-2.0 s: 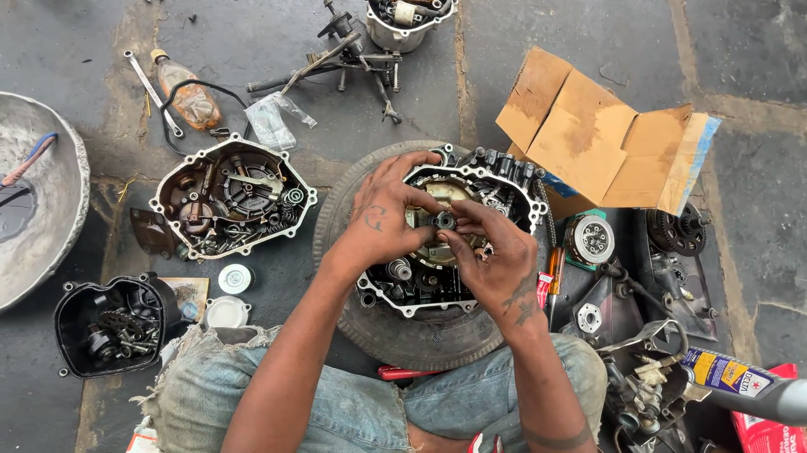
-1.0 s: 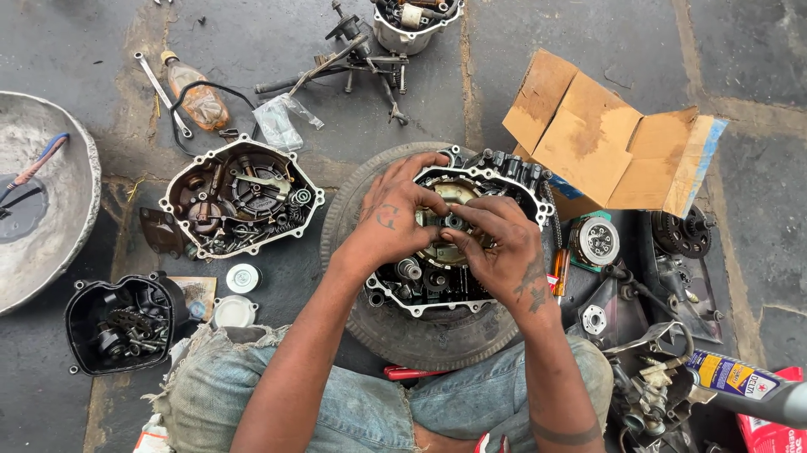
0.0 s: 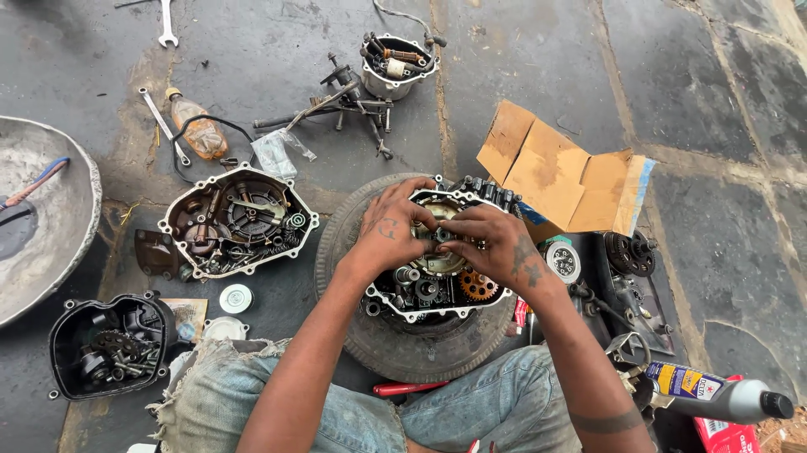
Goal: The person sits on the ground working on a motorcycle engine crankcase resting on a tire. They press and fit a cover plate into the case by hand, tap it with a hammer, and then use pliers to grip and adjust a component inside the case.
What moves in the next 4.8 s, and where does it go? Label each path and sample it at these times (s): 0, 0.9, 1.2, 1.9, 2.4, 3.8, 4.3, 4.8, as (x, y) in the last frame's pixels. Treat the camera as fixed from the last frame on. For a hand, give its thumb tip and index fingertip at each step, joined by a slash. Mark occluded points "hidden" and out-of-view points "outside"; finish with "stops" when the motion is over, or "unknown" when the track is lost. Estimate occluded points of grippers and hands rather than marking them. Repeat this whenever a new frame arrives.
right hand: (445, 250)/(442, 223) (437, 244)/(454, 228) (435, 246)/(452, 227) (435, 247)/(452, 231) (440, 249)/(447, 229) (435, 252)/(452, 239) stops

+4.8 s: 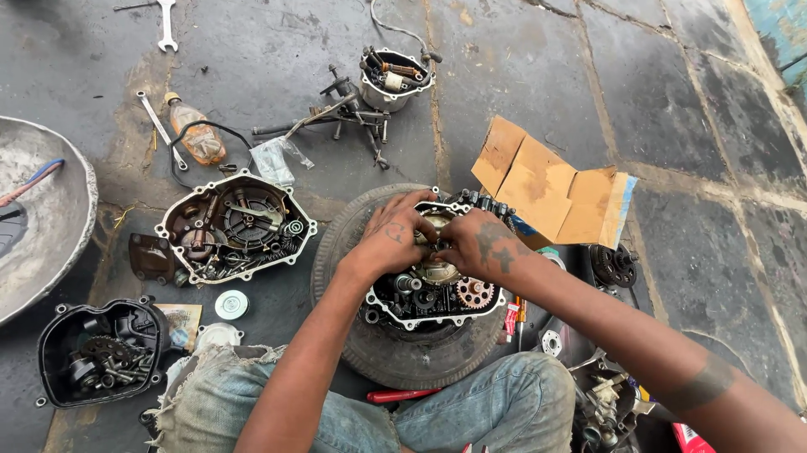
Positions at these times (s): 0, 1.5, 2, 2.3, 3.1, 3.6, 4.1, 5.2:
left hand: (427, 259)/(435, 245) (435, 261)/(436, 247) (438, 264)/(435, 247) (435, 263)/(431, 247) (434, 261)/(431, 249) (435, 259)/(431, 249) (435, 260)/(433, 245) (432, 254)/(451, 196)

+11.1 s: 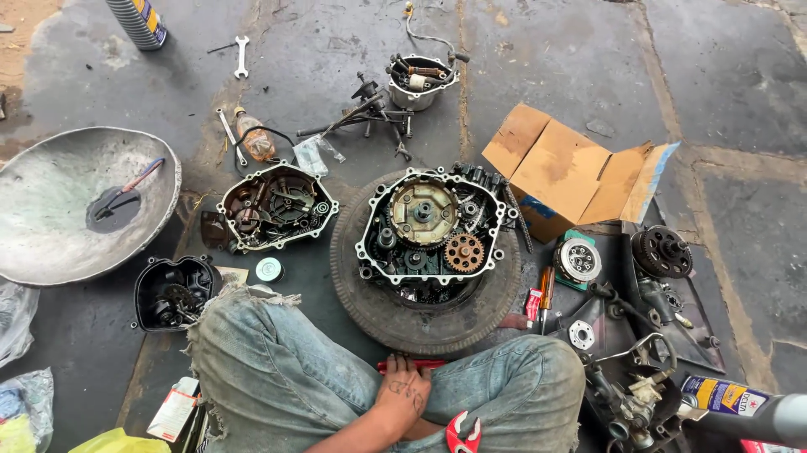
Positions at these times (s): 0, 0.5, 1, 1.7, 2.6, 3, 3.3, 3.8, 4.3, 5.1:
red-handled combination pliers: (416, 365) (426, 365) (464, 340) (428, 292) (436, 263) (429, 261) (424, 264) (412, 255) (417, 255) (428, 256)
red and blue water pump pliers: (464, 435) hidden hidden hidden hidden hidden hidden (497, 444) (613, 412) (548, 242)
left hand: (418, 385)/(416, 369) (422, 373)/(417, 364) (444, 383)/(445, 356) (408, 349)/(413, 308) (403, 278)/(429, 272) (401, 269)/(461, 261) (406, 273)/(461, 258) (391, 272)/(453, 249) (404, 280)/(463, 251) (424, 282)/(479, 256)

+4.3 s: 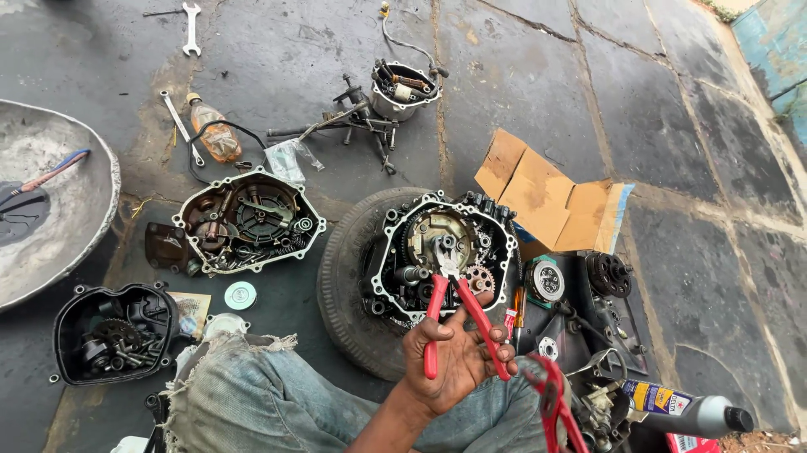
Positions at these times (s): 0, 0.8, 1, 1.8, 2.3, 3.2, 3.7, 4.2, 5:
red-handled combination pliers: (453, 299) (465, 300) (466, 301) (467, 311) (465, 315) (460, 316) stops
red and blue water pump pliers: (556, 409) (498, 270) (484, 272) (475, 290) (497, 288) (514, 281) (520, 274) (515, 281) (514, 286)
left hand: (443, 329)/(493, 292) (459, 328)/(504, 295) (464, 328)/(507, 297) (461, 331)/(507, 299) (457, 332)/(502, 302) (444, 335)/(497, 310) stops
right hand: (519, 382)/(516, 364) (557, 314)/(547, 313) (549, 318)/(543, 315) (532, 352)/(533, 295) (520, 350)/(524, 293) (560, 346)/(549, 278) (579, 332)/(548, 263) (539, 345)/(521, 289) (534, 362)/(524, 336)

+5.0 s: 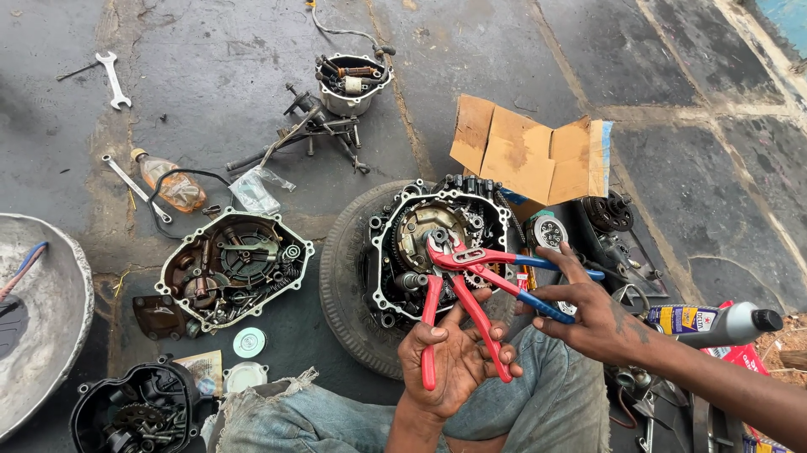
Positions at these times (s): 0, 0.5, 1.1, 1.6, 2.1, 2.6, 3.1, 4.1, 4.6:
red and blue water pump pliers: (497, 269) (530, 286) (508, 411) stops
left hand: (437, 329)/(489, 291) (436, 329)/(488, 289) (434, 318)/(486, 278) (444, 318)/(493, 278) (450, 316)/(496, 277) (450, 318)/(497, 278) stops
right hand: (535, 327)/(521, 304) (569, 354)/(560, 332) (572, 384)/(565, 364) (440, 240)/(448, 222) (438, 240)/(447, 220) (444, 234)/(445, 216) (445, 236)/(444, 218) (453, 242)/(445, 217) (455, 239)/(443, 222)

